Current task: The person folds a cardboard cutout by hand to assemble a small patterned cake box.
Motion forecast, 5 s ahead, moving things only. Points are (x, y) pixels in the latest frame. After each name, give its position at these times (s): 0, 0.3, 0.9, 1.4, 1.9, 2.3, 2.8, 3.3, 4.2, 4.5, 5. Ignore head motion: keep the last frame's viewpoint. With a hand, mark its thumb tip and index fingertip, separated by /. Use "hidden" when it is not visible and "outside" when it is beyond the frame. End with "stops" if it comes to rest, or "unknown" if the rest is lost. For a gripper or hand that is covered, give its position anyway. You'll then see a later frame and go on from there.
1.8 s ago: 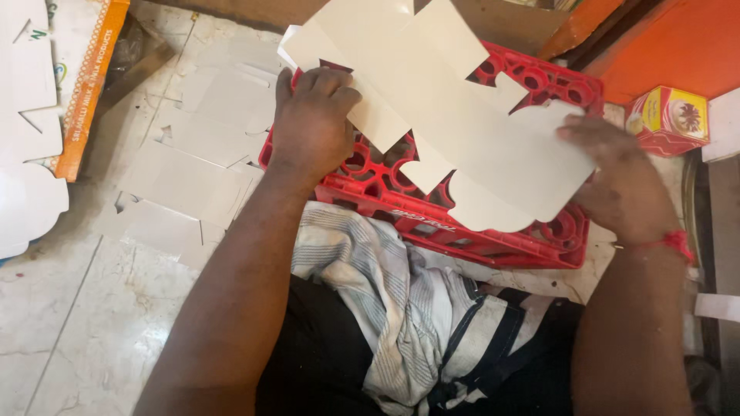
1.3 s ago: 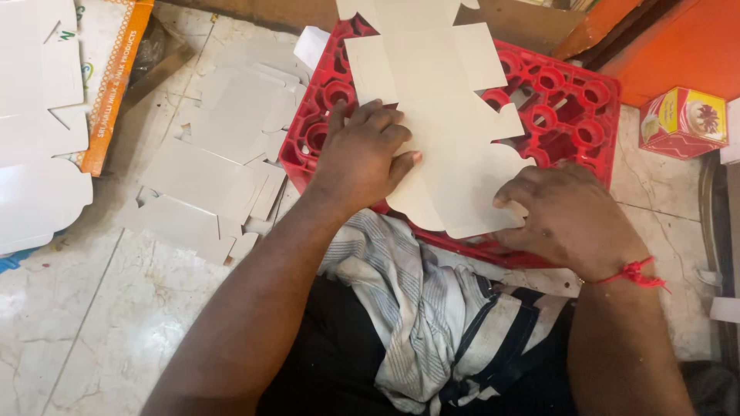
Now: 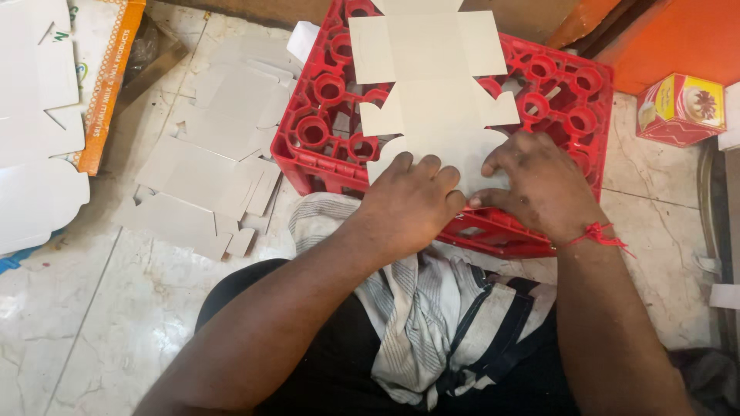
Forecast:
cardboard cake box cutout with red patterned side: (432, 83) (419, 74) (426, 66) (452, 58) (418, 71) (438, 57) (439, 54) (405, 82) (351, 124) (349, 122) (346, 120)
left hand: (443, 210)/(442, 205) (445, 192)/(441, 186) (433, 168)/(414, 165) (435, 171)/(423, 165) (454, 181)/(428, 174) (424, 161)/(405, 155) (423, 163)/(403, 145) (430, 208)/(422, 164) (419, 203)/(414, 186) (418, 193)/(413, 187) (439, 159)/(424, 148)
right hand: (476, 204)/(493, 173) (481, 190)/(488, 169) (464, 172)/(481, 163) (468, 163)/(484, 165) (466, 161)/(470, 167) (480, 159)/(499, 155) (489, 166)/(520, 142) (475, 194)/(474, 186) (488, 183)/(481, 172) (504, 197)/(497, 178) (486, 174)/(496, 153)

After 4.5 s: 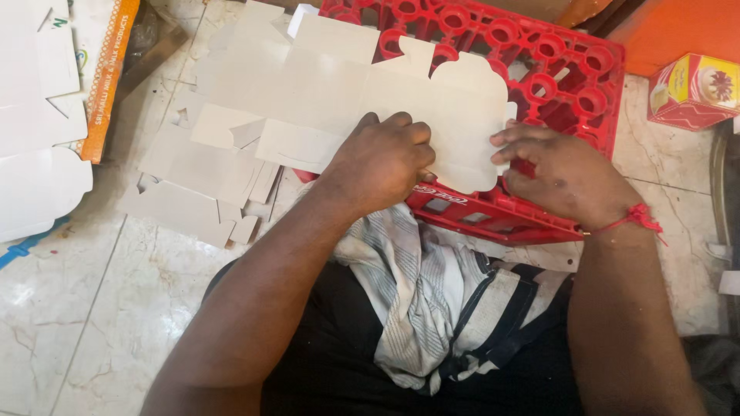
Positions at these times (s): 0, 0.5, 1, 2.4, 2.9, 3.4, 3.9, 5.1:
cardboard cake box cutout with red patterned side: (349, 104) (346, 102) (345, 95) (356, 97) (359, 96) (376, 103) (377, 103) (390, 100)
left hand: (420, 177)/(414, 171) (442, 142)/(427, 130) (416, 140)/(407, 112) (411, 136)/(397, 91) (411, 145)/(402, 116) (418, 168)/(417, 153) (422, 143)/(396, 108) (405, 140)/(379, 85)
right hand: (507, 181)/(501, 161) (490, 157)/(501, 135) (426, 209)/(436, 142) (412, 206)/(443, 142) (430, 195)/(461, 136) (457, 200)/(480, 152) (430, 208)/(463, 144) (403, 213)/(420, 140)

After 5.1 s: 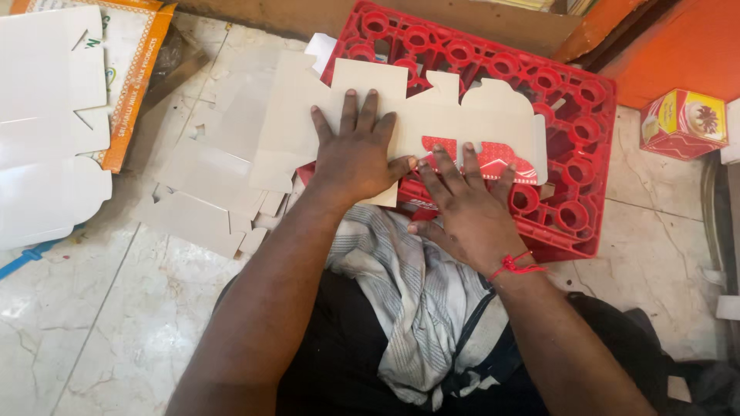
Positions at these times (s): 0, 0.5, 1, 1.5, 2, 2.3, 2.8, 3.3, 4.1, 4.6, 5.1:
cardboard cake box cutout with red patterned side: (399, 125) (406, 128) (409, 128) (416, 129) (443, 123) (444, 121) (453, 124) (459, 127) (474, 131) (481, 133) (507, 132)
left hand: (412, 163)/(389, 111) (417, 169)/(406, 124) (419, 170)/(410, 126) (419, 181)/(412, 136) (409, 178)/(400, 168) (416, 145)/(404, 134) (421, 146)/(403, 124) (391, 150)/(372, 113) (392, 156)/(398, 122) (400, 166)/(411, 135) (398, 181)/(409, 159)
right hand: (409, 231)/(426, 162) (421, 225)/(436, 166) (432, 227)/(443, 167) (420, 217)/(441, 161) (444, 209)/(468, 156) (448, 205)/(465, 165) (417, 219)/(439, 161) (424, 215)/(444, 162) (400, 226)/(427, 157) (403, 226)/(431, 159) (426, 219)/(447, 152)

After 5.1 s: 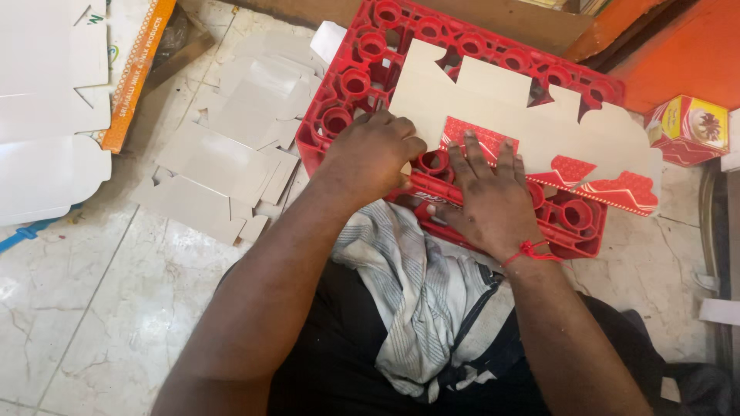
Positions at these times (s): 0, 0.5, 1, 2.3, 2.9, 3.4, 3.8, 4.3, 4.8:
cardboard cake box cutout with red patterned side: (518, 127) (508, 127) (511, 132) (495, 128) (446, 110) (461, 122) (498, 117) (458, 95) (514, 141)
left hand: (405, 174)/(417, 152) (409, 139)/(408, 121) (412, 159)/(409, 155) (417, 177)/(414, 147) (463, 177)/(452, 121) (446, 155)/(429, 111) (467, 260)/(456, 201) (423, 205)/(418, 163) (427, 192)/(421, 178)
right hand: (432, 213)/(456, 146) (432, 216)/(447, 156) (442, 206)/(457, 160) (474, 187)/(489, 163) (480, 224)/(485, 183) (492, 197)/(484, 176) (490, 175)/(498, 169) (494, 178)/(505, 154) (470, 205)/(464, 174)

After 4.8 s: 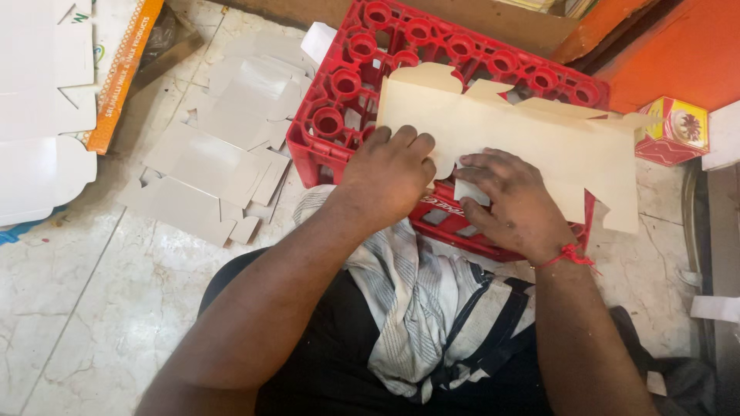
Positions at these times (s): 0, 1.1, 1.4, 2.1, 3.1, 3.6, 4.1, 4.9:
cardboard cake box cutout with red patterned side: (509, 141) (515, 142) (511, 129) (515, 128) (508, 145) (506, 143) (502, 147) (493, 138)
left hand: (423, 192)/(417, 177) (398, 138)/(386, 88) (403, 143)/(397, 99) (401, 139)/(399, 101) (440, 215)/(437, 144) (447, 232)/(448, 150) (472, 230)/(467, 153) (438, 195)/(428, 150)
right hand: (465, 204)/(459, 174) (441, 208)/(453, 157) (399, 208)/(425, 147) (447, 203)/(466, 150) (470, 168)/(476, 152) (449, 216)/(466, 160) (473, 222)/(495, 170) (457, 229)/(489, 163)

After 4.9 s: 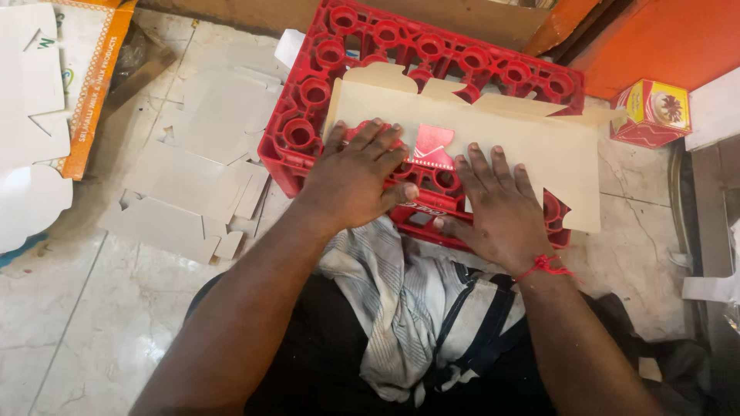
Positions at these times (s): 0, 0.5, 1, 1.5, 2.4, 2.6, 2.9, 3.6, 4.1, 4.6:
cardboard cake box cutout with red patterned side: (465, 133) (450, 133) (449, 129) (450, 127) (444, 126) (439, 127) (390, 123) (391, 123) (383, 120) (367, 141)
left hand: (413, 194)/(401, 150) (433, 203)/(426, 154) (438, 198)/(422, 154) (438, 203)/(422, 154) (426, 193)/(421, 153) (428, 212)/(428, 157) (435, 222)/(438, 164) (439, 219)/(432, 172) (442, 201)/(440, 173) (446, 212)/(446, 205)
right hand: (437, 227)/(464, 158) (466, 229)/(477, 171) (504, 173)/(508, 162) (472, 179)/(486, 159) (485, 213)/(505, 169) (467, 217)/(500, 162) (467, 242)/(488, 168) (507, 180)/(522, 157) (476, 197)/(480, 174) (475, 209)/(489, 205)

